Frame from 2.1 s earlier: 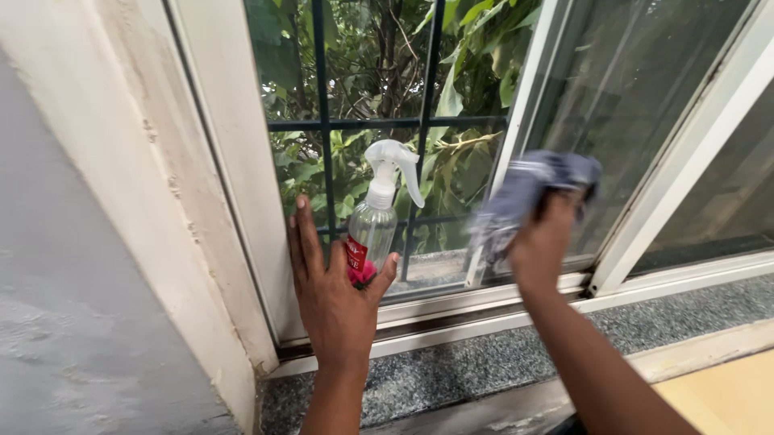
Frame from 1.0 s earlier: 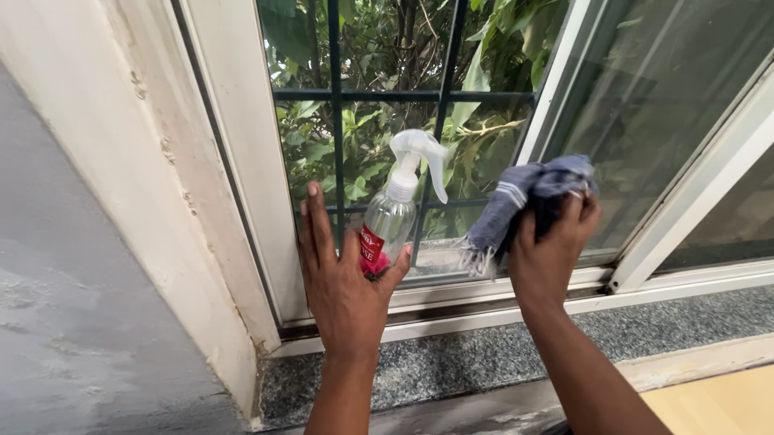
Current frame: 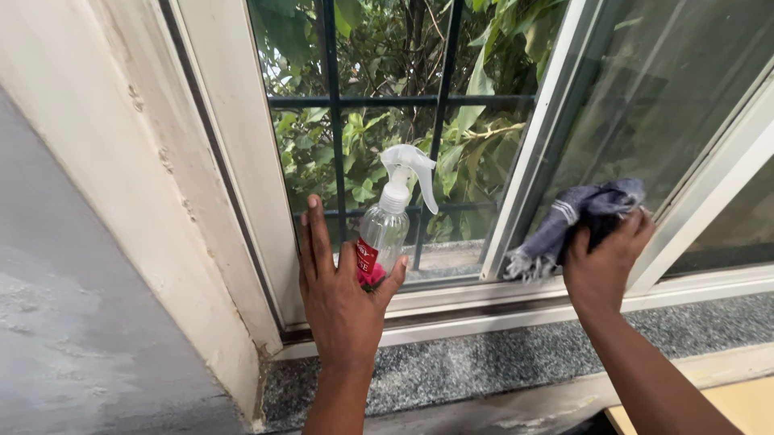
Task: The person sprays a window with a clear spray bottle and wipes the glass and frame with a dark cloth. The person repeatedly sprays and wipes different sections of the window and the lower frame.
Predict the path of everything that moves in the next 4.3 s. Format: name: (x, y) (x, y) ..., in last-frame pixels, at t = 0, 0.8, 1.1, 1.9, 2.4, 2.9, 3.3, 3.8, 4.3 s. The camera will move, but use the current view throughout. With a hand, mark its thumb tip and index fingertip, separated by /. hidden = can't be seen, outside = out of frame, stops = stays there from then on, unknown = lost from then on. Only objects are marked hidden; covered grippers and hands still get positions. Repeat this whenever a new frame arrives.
clear spray bottle with red label: (383, 232) (361, 265) (362, 268) (355, 275) (352, 274) stops
dark blue cloth: (577, 220) (535, 283) (481, 294) (479, 303) (536, 298) (451, 313) (550, 295) (544, 300) (445, 319)
left hand: (403, 260)/(357, 260) (388, 295)/(345, 293) (387, 314)/(339, 288) (385, 326)/(334, 292) (385, 326)/(332, 292) (386, 325)/(332, 292) (384, 327)/(333, 292) (382, 330)/(332, 295) (376, 320)/(327, 287)
right hand: (585, 226)/(636, 203) (544, 295)/(569, 262) (478, 316)/(500, 283) (451, 320)/(473, 292) (556, 291)/(571, 273) (467, 322)/(465, 296) (559, 291)/(579, 271) (547, 304)/(555, 283) (453, 331)/(464, 304)

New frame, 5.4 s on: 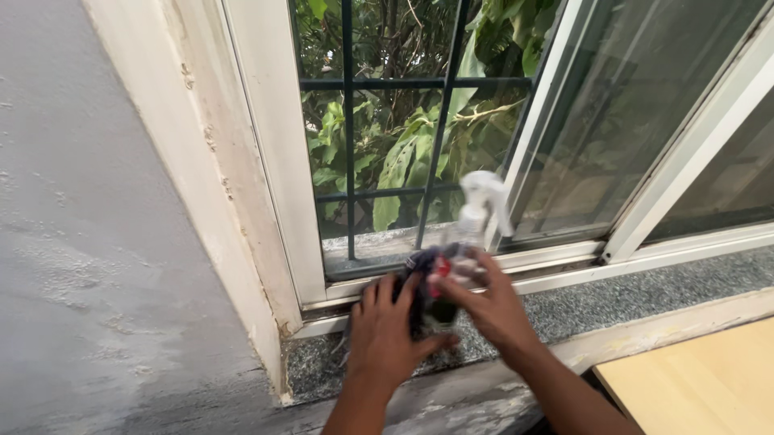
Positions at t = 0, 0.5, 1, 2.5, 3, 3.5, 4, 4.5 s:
clear spray bottle with red label: (462, 250) (533, 244) (522, 242) (591, 259) stops
dark blue cloth: (417, 280) (373, 291) (394, 295) (412, 292) (381, 304) (479, 292) (395, 299) (386, 309)
left hand: (449, 338)/(409, 276) (370, 314)/(350, 301) (362, 317)/(376, 295) (392, 321)/(388, 275) (342, 313)/(351, 283) (324, 318)/(335, 310) (322, 311)/(343, 279) (331, 289)/(336, 291)
right hand: (438, 281)/(452, 255) (511, 270)/(523, 244) (503, 270)/(517, 241) (579, 293)/(644, 277) (369, 335)/(374, 292) (490, 292)/(484, 264) (390, 317)/(384, 287) (386, 330)/(383, 295)

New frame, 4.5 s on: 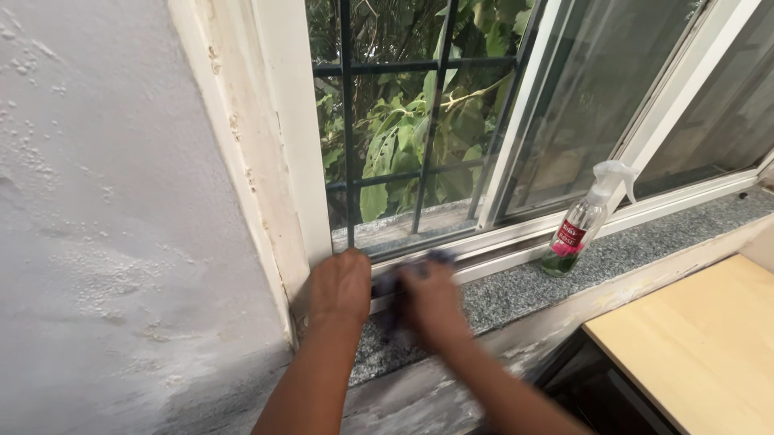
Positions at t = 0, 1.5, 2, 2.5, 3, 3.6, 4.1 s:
dark blue cloth: (404, 284) (496, 252) (419, 279) (417, 280) (439, 266) (452, 270) (471, 259)
left hand: (351, 270)/(354, 272) (366, 272)/(370, 275) (359, 267)/(364, 273) (357, 265)/(361, 272) (375, 262)/(377, 267) (380, 265)/(379, 270) (383, 270)/(381, 268)
right hand: (406, 304)/(399, 271) (493, 256)/(491, 228) (419, 286)/(417, 255) (414, 290)/(410, 264) (445, 283)/(438, 256) (457, 261)/(454, 243) (494, 253)/(487, 225)

